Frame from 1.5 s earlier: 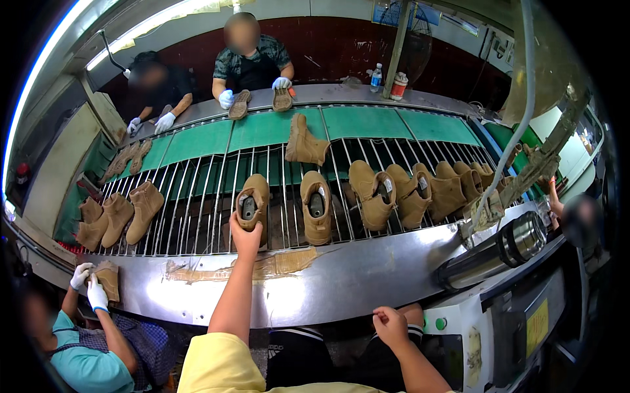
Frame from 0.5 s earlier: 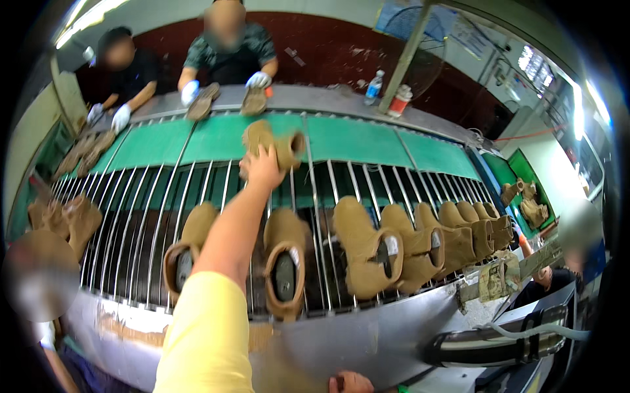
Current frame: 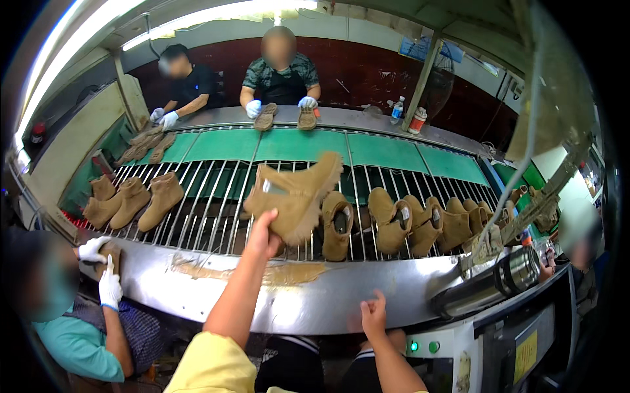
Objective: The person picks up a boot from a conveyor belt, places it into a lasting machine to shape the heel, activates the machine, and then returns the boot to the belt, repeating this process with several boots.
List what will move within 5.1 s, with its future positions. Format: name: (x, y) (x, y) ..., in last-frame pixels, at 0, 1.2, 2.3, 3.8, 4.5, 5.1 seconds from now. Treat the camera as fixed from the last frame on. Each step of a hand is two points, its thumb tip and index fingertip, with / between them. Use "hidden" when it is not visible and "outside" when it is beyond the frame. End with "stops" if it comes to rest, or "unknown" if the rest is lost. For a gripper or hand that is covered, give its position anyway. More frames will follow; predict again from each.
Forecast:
tan suede boot: (293, 199) hidden outside outside outside hidden
left hand: (275, 212)/(282, 205) (343, 306)/(344, 307) (315, 287)/(317, 281) outside (395, 363)/(394, 365) (297, 306)/(301, 309)

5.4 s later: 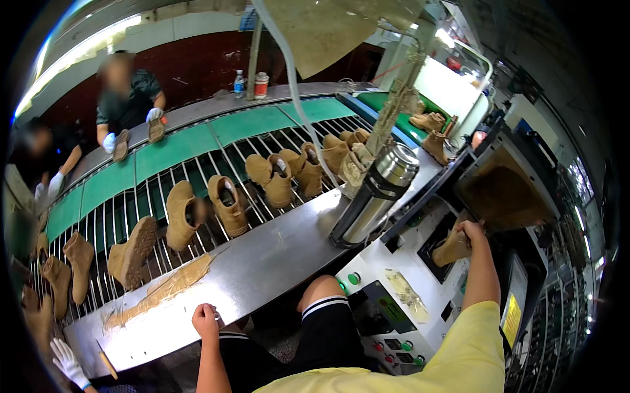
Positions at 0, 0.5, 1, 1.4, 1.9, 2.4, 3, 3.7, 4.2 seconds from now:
tan suede boot: (454, 245) (462, 276) (161, 304) (129, 325) (125, 319) (120, 276) (145, 233) (163, 238) (163, 238)
tan suede boot: (133, 253) (133, 253) (133, 253) (133, 253) (143, 246) (185, 239) (350, 279) (469, 233) (453, 240)
left hand: (207, 305)/(213, 307) (270, 305)/(272, 300) (160, 337)/(159, 312) (152, 345)/(141, 342) (153, 346)/(140, 341) (140, 285)/(133, 280) (156, 257)/(144, 249) (185, 292)/(186, 293) (182, 293)/(183, 296)
right hand: (461, 231)/(484, 220) (446, 300)/(470, 288) (209, 320)/(203, 297) (151, 278)/(166, 258) (138, 255)/(164, 242) (230, 250)/(214, 236) (390, 311)/(362, 283) (475, 229)/(500, 224) (453, 232)/(480, 231)

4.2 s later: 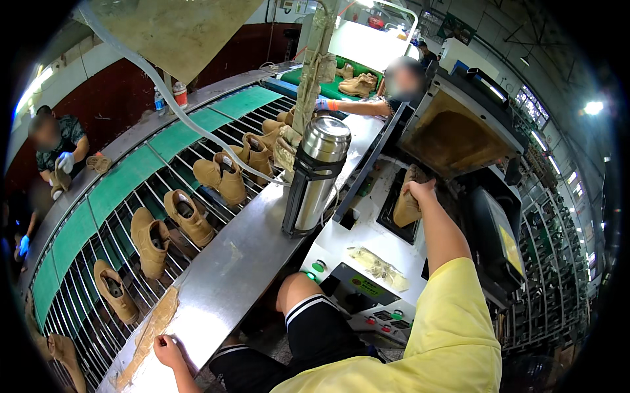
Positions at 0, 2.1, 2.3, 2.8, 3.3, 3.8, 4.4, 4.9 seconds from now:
tan suede boot: hidden (483, 252) (498, 249) (477, 291) (225, 346) (96, 318) (106, 302) (109, 300)
tan suede boot: (409, 196) (409, 215) stops
left hand: (164, 337)/(166, 340) (213, 295)/(216, 298) (208, 297)/(211, 299) (318, 329)/(319, 311) (209, 386)/(205, 354) (98, 331)/(94, 325) (118, 306)/(108, 303) (153, 331)/(139, 330)
right hand: (408, 189)/(436, 179) (483, 255)/(500, 243) (485, 272)/(510, 266) (456, 322)/(467, 297) (296, 365)/(284, 340) (354, 321)/(356, 318) (347, 318)/(350, 316) (326, 308)/(328, 305)

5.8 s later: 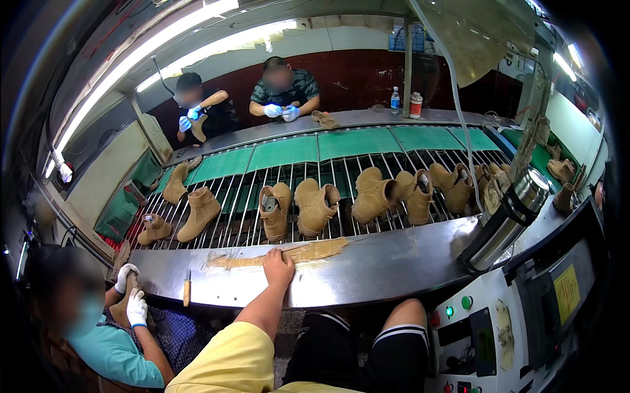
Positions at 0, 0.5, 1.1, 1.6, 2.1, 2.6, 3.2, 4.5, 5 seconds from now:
tan suede boot: (315, 206) (315, 206) (315, 206) (324, 198) (312, 199) (323, 200) (335, 202) stops
tan suede boot: (552, 301) (552, 301) (552, 301) (552, 301) (552, 301) (552, 301) (558, 292) (287, 279) (240, 211)
left hand: (288, 259)/(280, 251) (286, 259)/(279, 252) (288, 259)/(282, 250) (331, 227)/(314, 205) (318, 210)/(308, 205) (330, 219)/(319, 205) (319, 277)/(325, 269) (252, 305)/(283, 272) (240, 219)/(239, 214)
right hand: (426, 358)/(430, 357) (426, 362)/(429, 361) (427, 366)/(430, 366) (428, 377)/(431, 377) (428, 382)/(431, 383) outside (552, 282)/(573, 280) (406, 344)/(410, 303) (476, 307)/(481, 288)

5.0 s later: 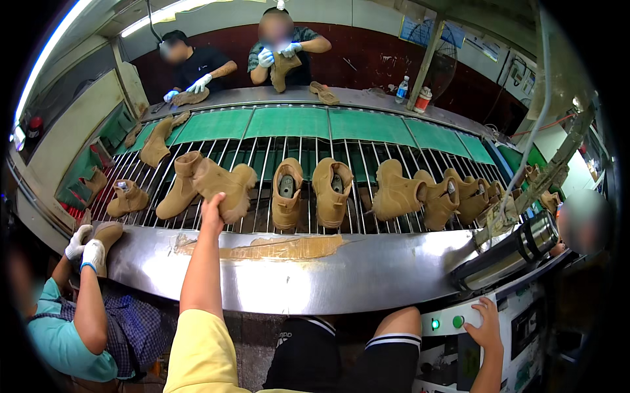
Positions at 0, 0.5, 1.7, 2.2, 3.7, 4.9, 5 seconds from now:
tan suede boot: (397, 192) (397, 192) (396, 181) (410, 190) stops
tan suede boot: (225, 189) (247, 190) (269, 195) stops
left hand: (224, 198)/(223, 191) (245, 208)/(233, 197) (405, 198)/(390, 188) (352, 240)/(352, 225) (238, 265)/(242, 294) (247, 279)/(244, 304) (247, 281)/(243, 306)

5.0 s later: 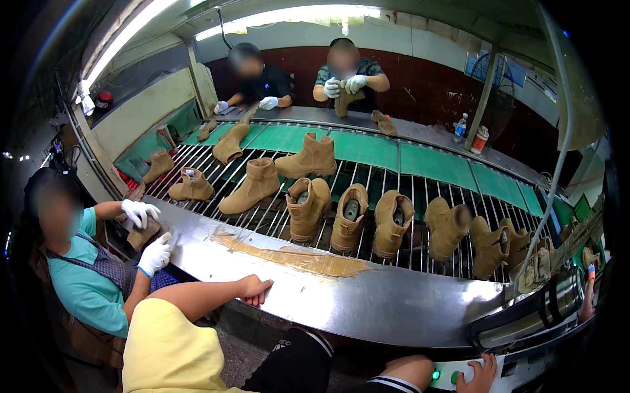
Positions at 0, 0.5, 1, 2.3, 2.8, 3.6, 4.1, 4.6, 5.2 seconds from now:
tan suede boot: (308, 158) (308, 158) (312, 159) outside hidden hidden hidden hidden hidden
left hand: (271, 282)/(260, 302) (322, 162)/(320, 168) (324, 155)/(309, 148) outside outside (345, 294)/(349, 290) (342, 299)/(348, 290) (343, 299)/(349, 295) outside
right hand: (461, 374)/(473, 363) (459, 377)/(469, 367) (456, 384)/(464, 372) outside unknown

